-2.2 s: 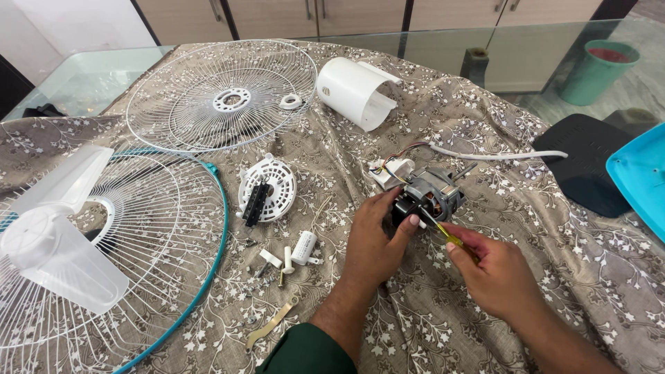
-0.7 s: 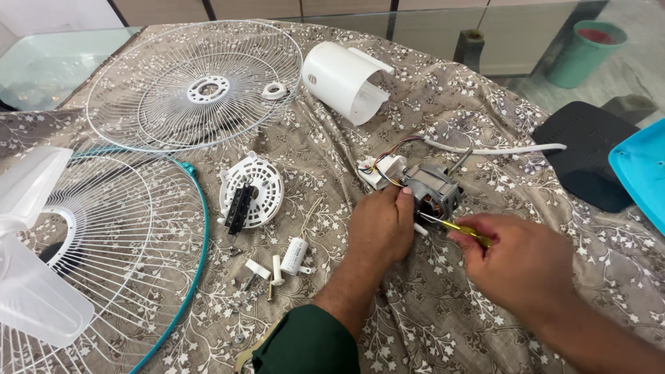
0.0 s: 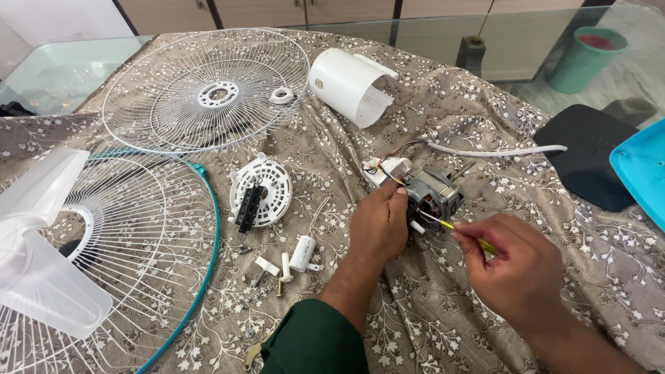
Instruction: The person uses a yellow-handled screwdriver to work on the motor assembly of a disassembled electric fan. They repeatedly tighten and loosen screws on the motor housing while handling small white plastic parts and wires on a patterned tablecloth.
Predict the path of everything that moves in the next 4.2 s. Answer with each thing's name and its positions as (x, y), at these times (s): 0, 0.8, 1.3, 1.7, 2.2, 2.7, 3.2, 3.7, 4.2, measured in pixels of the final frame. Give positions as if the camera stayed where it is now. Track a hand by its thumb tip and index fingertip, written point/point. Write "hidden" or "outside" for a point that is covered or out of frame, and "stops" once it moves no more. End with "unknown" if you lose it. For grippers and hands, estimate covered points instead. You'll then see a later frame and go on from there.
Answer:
left hand: (401, 189)/(403, 182) (399, 192)/(401, 182) (400, 192)/(399, 190) (400, 192)/(398, 192) (400, 191)/(398, 189) (398, 192)/(399, 187) (398, 194)/(397, 186) (401, 193)/(397, 195) (400, 196)/(398, 196)
right hand: (456, 235)/(461, 226) (448, 238)/(473, 213) (453, 233)/(476, 211) (453, 234)/(484, 208) (454, 233)/(484, 204) (452, 233)/(484, 202) (452, 236)/(480, 203) (471, 231)/(467, 231) (459, 213)/(458, 237)

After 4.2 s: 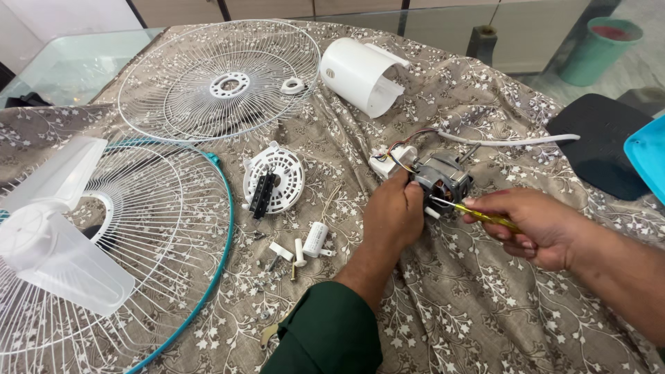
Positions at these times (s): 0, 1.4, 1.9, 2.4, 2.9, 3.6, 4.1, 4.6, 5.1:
yellow-handled screwdriver: (470, 211) (464, 205) (464, 204) (461, 204) (464, 203) (461, 213) (448, 224) (450, 227) (454, 224)
left hand: (413, 181)/(410, 181) (413, 179)/(412, 162) (413, 179)/(412, 171) (414, 178)/(409, 176) (413, 179)/(410, 168) (414, 178)/(411, 173) (413, 179)/(412, 167) (431, 202)/(417, 176) (426, 200)/(409, 180)
right hand: (471, 199)/(470, 223) (464, 212)/(483, 213) (467, 214)/(478, 214) (468, 210)/(483, 209) (463, 212)/(481, 202) (473, 213)/(471, 233) (457, 223)/(448, 242) (458, 222)/(448, 242) (465, 224)/(450, 237)

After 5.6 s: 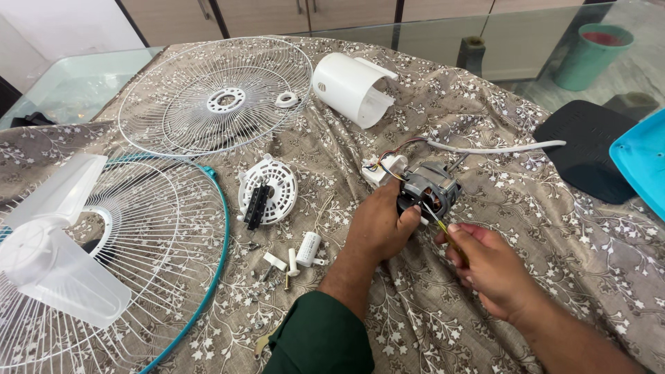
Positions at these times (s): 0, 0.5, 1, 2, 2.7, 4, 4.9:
yellow-handled screwdriver: (445, 230) (444, 232) (443, 231) (455, 231) (455, 224) stops
right hand: (454, 228)/(440, 243) (454, 231)/(441, 247) (452, 229)/(441, 244) (459, 253)/(454, 232) (453, 235)/(464, 240) (461, 224)/(472, 239) (444, 231)/(467, 224)

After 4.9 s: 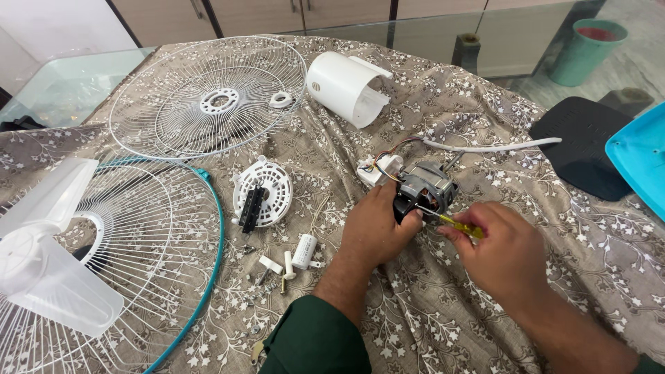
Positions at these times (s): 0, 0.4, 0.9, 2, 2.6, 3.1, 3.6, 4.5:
yellow-handled screwdriver: (450, 221) (441, 230) (438, 230) (441, 223) (444, 226) (448, 225) (442, 225) (442, 221)
left hand: (416, 214)/(390, 178) (391, 190)/(392, 176) (387, 188)/(391, 177) (392, 192)/(393, 172) (401, 197)/(396, 174) (399, 196)/(394, 179) (396, 195)/(391, 175) (394, 195)/(391, 183)
right hand: (438, 230)/(460, 223) (458, 243)/(442, 226) (447, 221)/(433, 243) (435, 227)/(444, 227) (451, 227)/(450, 248) (444, 234)/(457, 229) (438, 230)/(444, 233) (456, 229)/(459, 242)

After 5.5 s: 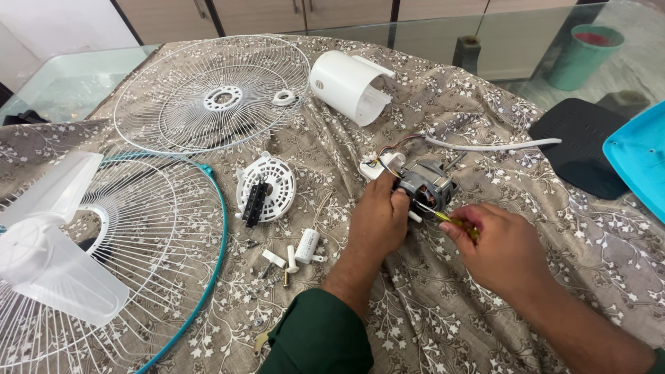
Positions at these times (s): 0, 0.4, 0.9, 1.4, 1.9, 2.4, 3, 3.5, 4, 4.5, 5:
yellow-handled screwdriver: (447, 218) (445, 223) (444, 216) (445, 223) (448, 217) (456, 226) (455, 230) (451, 228) (448, 217) (449, 215) (453, 215)
left hand: (399, 191)/(395, 181) (397, 193)/(393, 179) (399, 191)/(394, 172) (398, 193)/(392, 179) (401, 192)/(394, 176) (428, 209)/(427, 176) (434, 226)/(438, 214) (415, 226)/(393, 175) (405, 225)/(392, 179) (407, 221)/(393, 178) (408, 218)/(394, 179)
right hand: (444, 231)/(456, 223) (455, 211)/(454, 226) (453, 216)/(453, 231) (455, 216)/(446, 230) (452, 226)/(457, 221) (456, 233)/(459, 220) (476, 208)/(455, 228) (462, 223)/(461, 236) (447, 221)/(468, 216) (438, 225)/(466, 218) (447, 225)/(463, 215)

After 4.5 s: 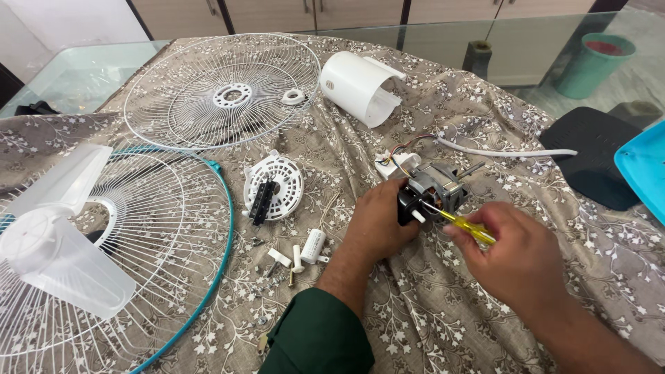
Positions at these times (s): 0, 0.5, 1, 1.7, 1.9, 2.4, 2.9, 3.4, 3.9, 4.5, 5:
left hand: (414, 226)/(401, 182) (416, 223)/(403, 184) (414, 202)/(405, 180) (410, 205)/(401, 182) (414, 205)/(404, 181) (414, 206)/(403, 182) (416, 209)/(404, 183) (416, 207)/(403, 182) (417, 211)/(405, 183) (422, 212)/(408, 182) (427, 218)/(415, 183)
right hand: (447, 231)/(475, 225) (456, 231)/(472, 221) (453, 225)/(468, 219) (439, 231)/(463, 224) (455, 222)/(464, 237) (456, 221)/(457, 237) (451, 224)/(456, 239) (453, 226)/(461, 242) (451, 232)/(460, 218) (451, 228)/(462, 227) (471, 234)/(463, 232)

